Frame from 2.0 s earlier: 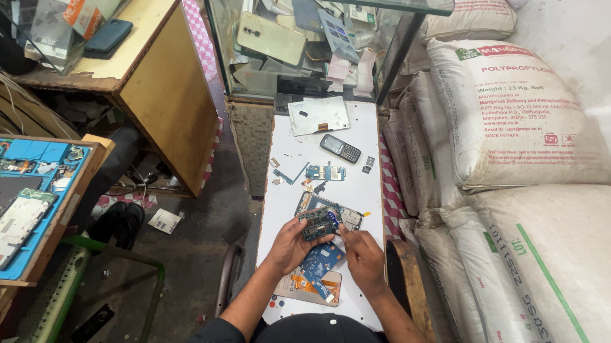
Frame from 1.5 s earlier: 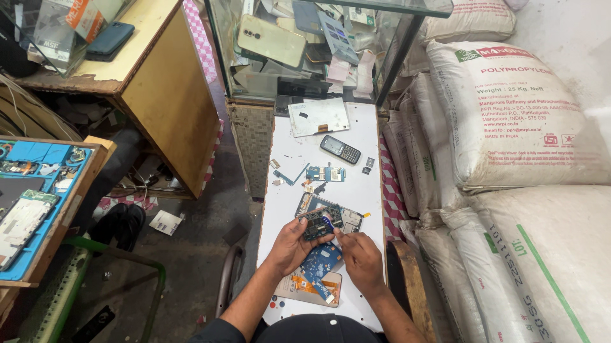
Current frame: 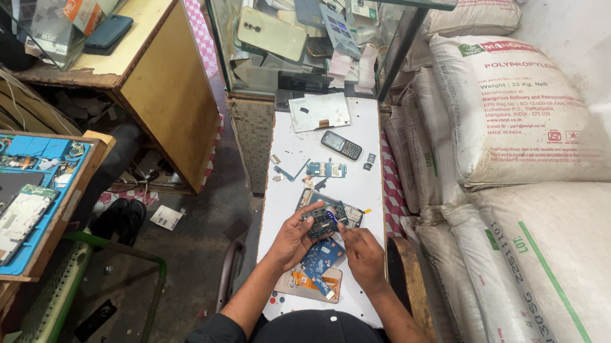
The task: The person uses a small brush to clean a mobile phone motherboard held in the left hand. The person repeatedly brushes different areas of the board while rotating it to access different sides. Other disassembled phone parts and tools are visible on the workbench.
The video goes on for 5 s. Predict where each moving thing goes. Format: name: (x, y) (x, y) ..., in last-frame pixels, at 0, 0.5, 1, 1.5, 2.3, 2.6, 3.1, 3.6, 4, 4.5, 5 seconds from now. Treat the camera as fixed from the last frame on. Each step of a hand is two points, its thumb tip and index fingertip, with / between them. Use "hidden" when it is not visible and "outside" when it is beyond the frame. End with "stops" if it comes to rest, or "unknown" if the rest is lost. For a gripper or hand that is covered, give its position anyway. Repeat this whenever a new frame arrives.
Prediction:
right hand: (344, 238)/(337, 223) (342, 240)/(335, 225) (339, 240)/(332, 226) (344, 237)/(337, 223) (339, 241)/(332, 226) (338, 239)/(331, 224) (336, 238)/(336, 224) (345, 239)/(342, 224) (347, 234)/(340, 220) (347, 234)/(342, 220) (355, 232)/(347, 219)

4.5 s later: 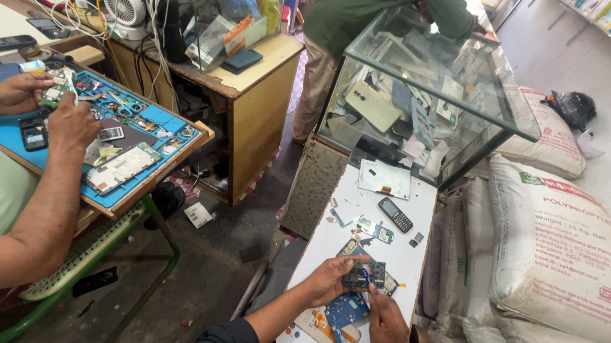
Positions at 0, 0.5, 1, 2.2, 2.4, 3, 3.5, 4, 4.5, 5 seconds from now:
blue and white toothbrush: (368, 280) (369, 280) (374, 279) (371, 281) (365, 281) (371, 282) (373, 281) (373, 279) (384, 277) (364, 281)
left hand: (351, 258)/(369, 260) (351, 259)/(369, 260) (352, 260)/(368, 260) (355, 265)/(367, 260) stops
right hand: (371, 301)/(371, 285) (377, 303)/(374, 287) (379, 300)/(379, 284) (374, 300)/(374, 283) (370, 305)/(367, 286) (376, 302)/(374, 284) (380, 299)/(376, 283) (377, 296)/(377, 281) (383, 295)/(383, 279) (371, 297)/(369, 281)

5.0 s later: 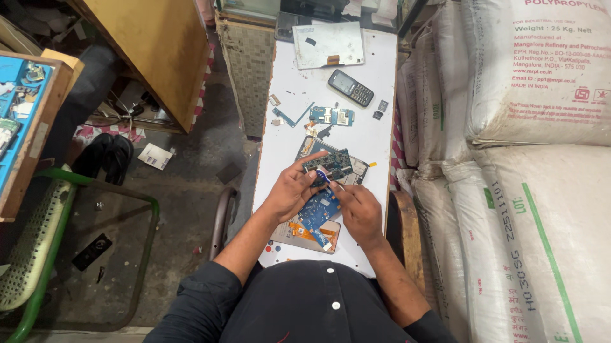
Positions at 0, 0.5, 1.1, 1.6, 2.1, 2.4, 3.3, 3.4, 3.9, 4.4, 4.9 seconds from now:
blue and white toothbrush: (328, 181) (340, 173) (343, 171) (339, 175) (332, 179) (341, 176) (336, 175) (344, 173) (332, 179) (331, 179) (341, 174)
right hand: (341, 193)/(333, 180) (344, 193)/(339, 176) (346, 191)/(344, 172) (347, 192)/(343, 175) (343, 196)/(338, 179) (347, 193)/(341, 176) (346, 193)/(341, 176) (350, 191)/(346, 175) (343, 195)/(337, 179) (340, 194)/(336, 178) (346, 191)/(345, 175)

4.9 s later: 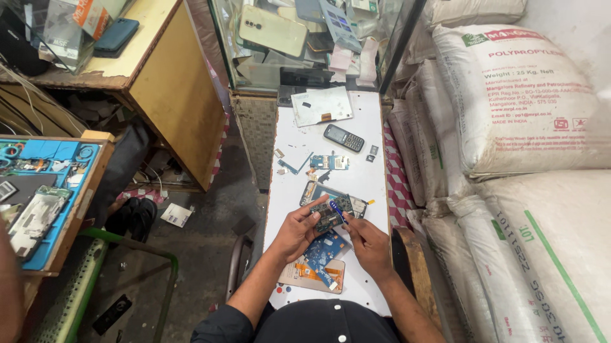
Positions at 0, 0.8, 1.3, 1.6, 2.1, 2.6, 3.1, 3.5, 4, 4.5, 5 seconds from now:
blue and white toothbrush: (340, 212) (334, 217) (341, 213) (339, 213) (334, 217) (337, 215) (343, 211) (341, 213) (344, 213) (329, 219) (323, 223)
right hand: (347, 228)/(343, 212) (343, 231)/(338, 216) (346, 229)/(341, 213) (349, 229)/(341, 215) (348, 230)/(338, 216) (346, 229)/(339, 215) (350, 227)/(344, 212) (346, 228)/(343, 213) (349, 229)/(347, 215) (338, 231)/(336, 216) (338, 236)/(328, 225)

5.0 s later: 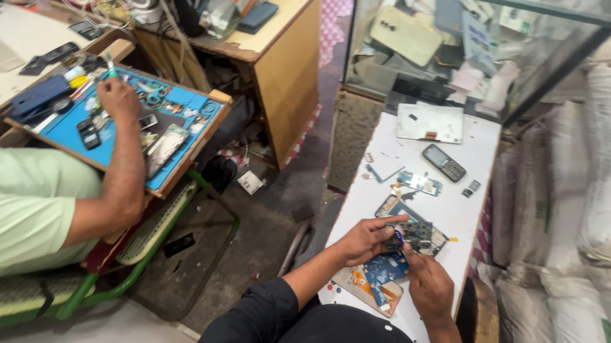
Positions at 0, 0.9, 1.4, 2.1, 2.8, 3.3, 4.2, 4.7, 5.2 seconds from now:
blue and white toothbrush: (403, 242) (414, 241) (410, 241) (414, 242) (421, 240) (428, 238) (429, 239) (414, 242) (419, 241)
right hand: (414, 261)/(408, 246) (420, 261)/(417, 242) (416, 262)/(412, 242) (419, 261)/(416, 244) (428, 254)/(424, 240) (435, 255)/(435, 238) (432, 258)/(430, 251) (422, 259)/(420, 246) (417, 241)/(414, 234)

